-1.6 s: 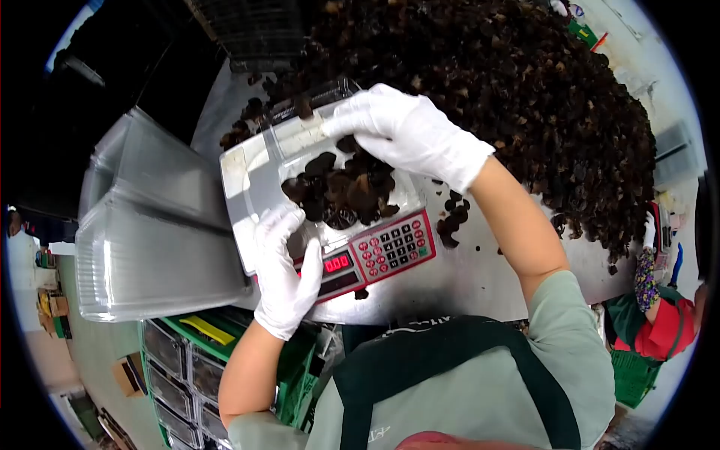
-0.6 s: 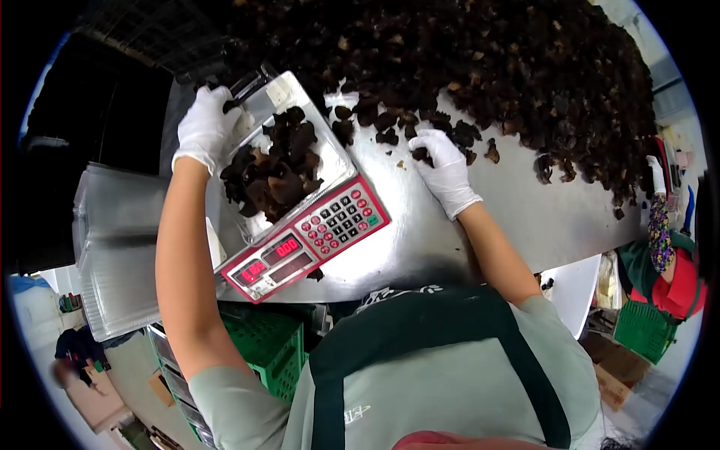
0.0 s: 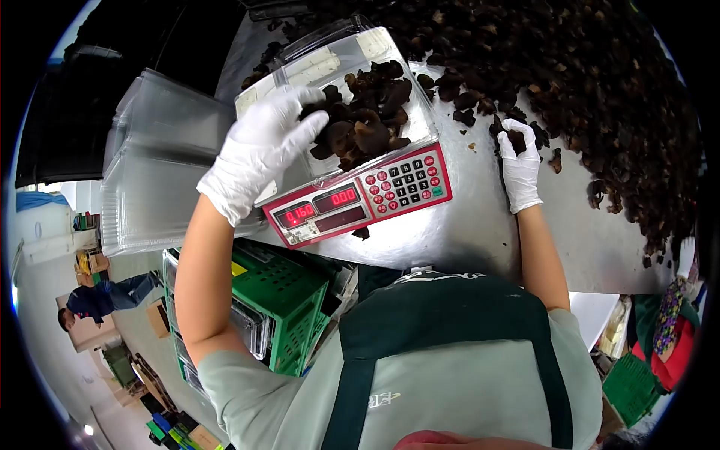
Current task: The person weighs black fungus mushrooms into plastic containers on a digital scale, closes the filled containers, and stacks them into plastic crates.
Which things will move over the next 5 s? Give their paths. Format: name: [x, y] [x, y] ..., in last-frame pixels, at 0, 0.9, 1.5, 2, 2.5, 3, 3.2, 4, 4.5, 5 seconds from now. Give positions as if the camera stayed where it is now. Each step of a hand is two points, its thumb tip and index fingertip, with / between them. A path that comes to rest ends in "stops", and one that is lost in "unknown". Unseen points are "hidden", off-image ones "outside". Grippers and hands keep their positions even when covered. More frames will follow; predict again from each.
black fungus piece: hidden hidden hidden hidden hidden [408, 116] [392, 134] [412, 161] [440, 225] [407, 115]
small bunch of black fungus: [512, 139] [347, 122] hidden hidden hidden hidden hidden hidden hidden hidden
left hand: [322, 121]/[318, 101] [259, 142]/[247, 114] [251, 103]/[244, 78] [277, 71]/[258, 55] [267, 61]/[245, 37] [292, 112]/[297, 94] [378, 135]/[378, 139] [404, 155]/[408, 172] [439, 242]/[435, 248] [337, 251]/[336, 249]
right hand: [500, 133]/[506, 124] [357, 124]/[326, 98] [445, 99]/[431, 62] [476, 127]/[468, 101] [459, 128]/[450, 109] [412, 124]/[402, 108] [411, 129]/[409, 118] [427, 157]/[421, 145] [457, 244]/[440, 227] [414, 112]/[407, 96]

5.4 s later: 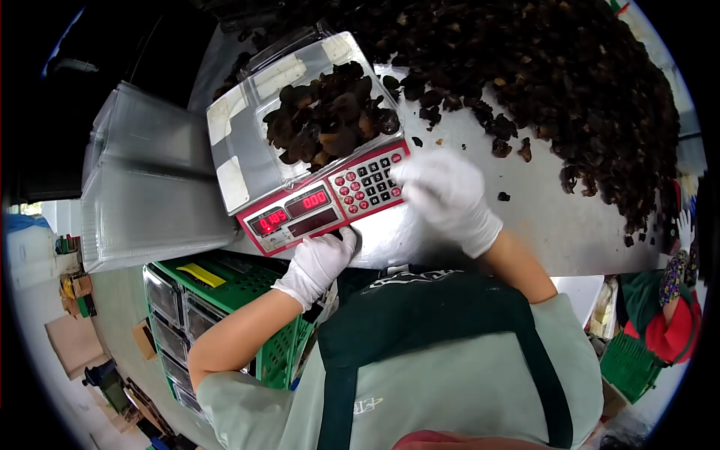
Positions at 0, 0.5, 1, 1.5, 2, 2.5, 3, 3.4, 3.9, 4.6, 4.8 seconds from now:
clear plastic clamshell container: [328, 116] [328, 116] [315, 113] [324, 118] [321, 131] [279, 307] [228, 407] hidden hidden hidden hidden
clear plastic clamshell container: hidden hidden hidden hidden hidden hidden hidden hidden [69, 163] [306, 114] [305, 115]
left hand: [333, 242]/[341, 227] [318, 150]/[322, 113] [252, 85]/[229, 68] [281, 185]/[272, 134] [288, 200]/[244, 150] [227, 371]/[202, 291] [222, 427]/[220, 416] [108, 294]/[77, 279] [62, 258]/[64, 242] [301, 200]/[288, 160] [293, 193]/[284, 157]
right hand: [408, 181]/[400, 173] [429, 190]/[410, 190] [373, 151]/[365, 117] [387, 113]/[378, 92] [399, 134]/[387, 119] [325, 262]/[302, 230] [367, 212]/[346, 202] [461, 189]/[451, 181] [460, 186]/[450, 179] [498, 149]/[520, 114] [481, 137]/[485, 109]

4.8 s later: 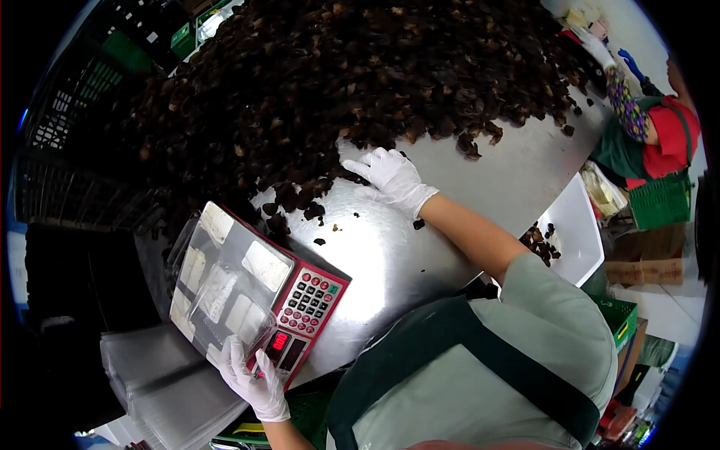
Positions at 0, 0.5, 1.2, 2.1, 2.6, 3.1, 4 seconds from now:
large black fungus piece: hidden hidden hidden hidden [196, 329] [193, 340] [306, 328]
handful of black fungus: hidden hidden [276, 165] [227, 274] [234, 311] [235, 302] [235, 302]
left hand: [257, 352]/[231, 337] [257, 347]/[240, 329] [247, 364]/[224, 346] [204, 324]/[183, 316] [207, 332]/[191, 335] [210, 346]/[186, 339] [316, 338]/[299, 324]
right hand: [363, 192]/[349, 167] [287, 214]/[264, 173] [269, 171]/[263, 159] [185, 296]/[183, 296] [219, 333]/[193, 320] [207, 307]/[193, 298] [317, 330]/[320, 321]

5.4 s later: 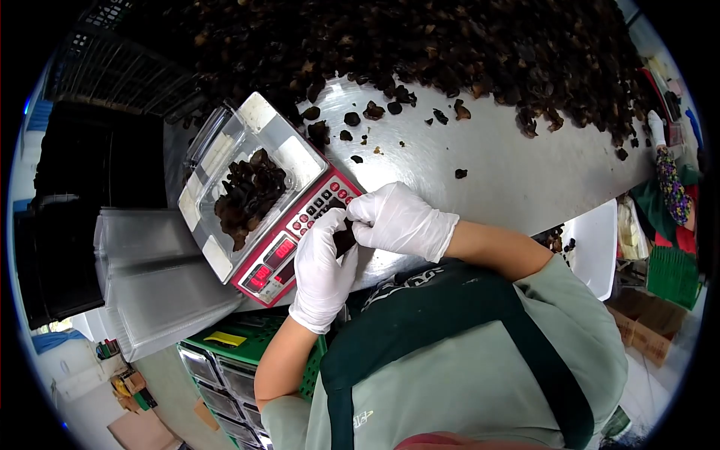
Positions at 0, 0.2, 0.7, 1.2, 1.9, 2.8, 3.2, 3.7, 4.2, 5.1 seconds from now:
large black fungus piece: [344, 236] [338, 229] [332, 213] [299, 218] hidden hidden hidden hidden hidden hidden
handful of black fungus: hidden hidden hidden hidden hidden [288, 83] [225, 217] hidden hidden hidden
left hand: [350, 241]/[340, 211] [353, 239]/[331, 205] [333, 226]/[314, 194] [268, 209]/[293, 194] [244, 192]/[229, 178] [201, 235]/[190, 218] [222, 235]/[197, 206] [206, 235]/[177, 205] [240, 213]/[213, 169] [184, 211]/[147, 184]
right hand: [355, 226]/[357, 222] [358, 222]/[355, 217] [418, 192]/[419, 194] [528, 174]/[539, 190] [361, 66]/[338, 25] [272, 78]/[280, 72] [237, 220]/[211, 208] [305, 102]/[303, 94] [392, 119]/[387, 100] [351, 123]/[348, 118]

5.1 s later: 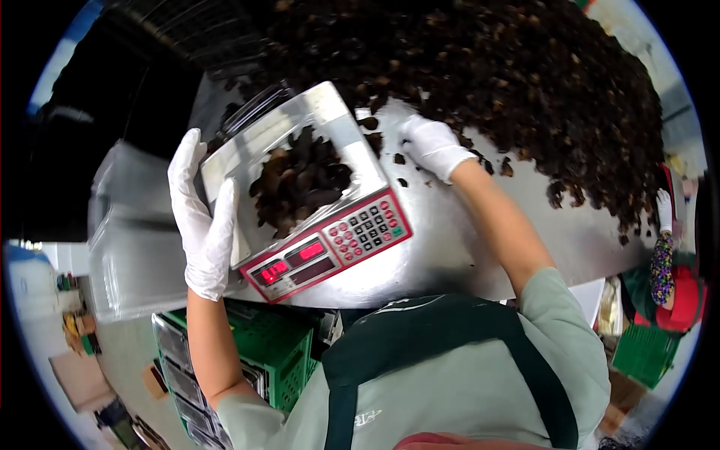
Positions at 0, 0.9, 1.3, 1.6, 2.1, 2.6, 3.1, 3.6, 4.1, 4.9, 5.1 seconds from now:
clear plastic clamshell container: [298, 178] [298, 177] [305, 172] [297, 188] [290, 172] [288, 322] outside outside stops
green plastic crate: hidden hidden hidden hidden hidden [346, 429] [346, 429] [346, 429] [351, 436] [372, 438] outside
left hand: [231, 181]/[197, 134] [211, 166]/[198, 144] [222, 142]/[197, 124] [206, 231]/[224, 189] [263, 236]/[232, 196] [224, 392]/[211, 323] outside outside [345, 437]/[343, 427] outside outside
right hand: [407, 146]/[405, 141] [423, 150]/[419, 142] [419, 188]/[412, 188] [375, 156]/[368, 138] [351, 172]/[339, 146] [310, 304]/[288, 270] [311, 266]/[293, 251] [307, 294]/[296, 293] [225, 358]/[218, 350] [276, 353]/[267, 346] [288, 344]/[280, 340]

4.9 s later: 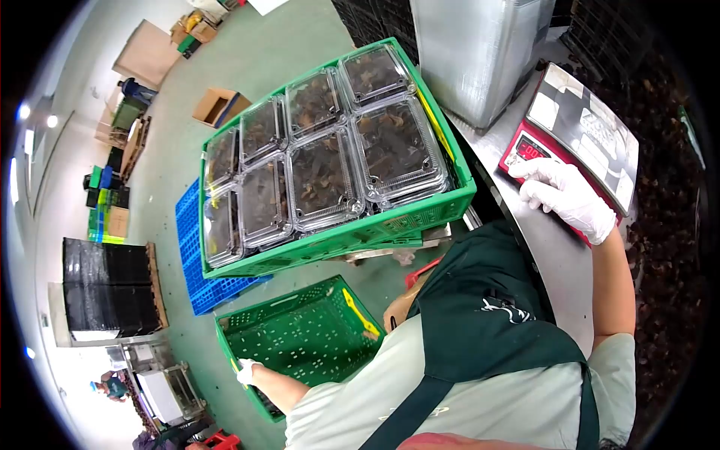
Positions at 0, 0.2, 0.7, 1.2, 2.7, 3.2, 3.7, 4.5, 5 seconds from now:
clear plastic clamshell container: hidden hidden hidden hidden hidden [601, 16] [612, 145] [597, 147] [597, 147]
green plastic crate: [302, 341] [275, 362] [196, 267] [447, 98] [616, 288] [616, 288] [616, 288] hidden hidden
left hand: [236, 357]/[243, 368] [199, 368]/[201, 378] [84, 138]/[82, 148] outside outside [674, 117]/[665, 113] [678, 250]/[679, 232] [588, 297]/[597, 304] [590, 296]/[600, 304]
right hand: [528, 188]/[514, 176] [540, 196]/[526, 187] [571, 213]/[557, 202] [586, 234]/[576, 223] [599, 332]/[599, 321] [636, 322]/[638, 314] [653, 321]/[657, 318] [604, 417]/[608, 424] unknown

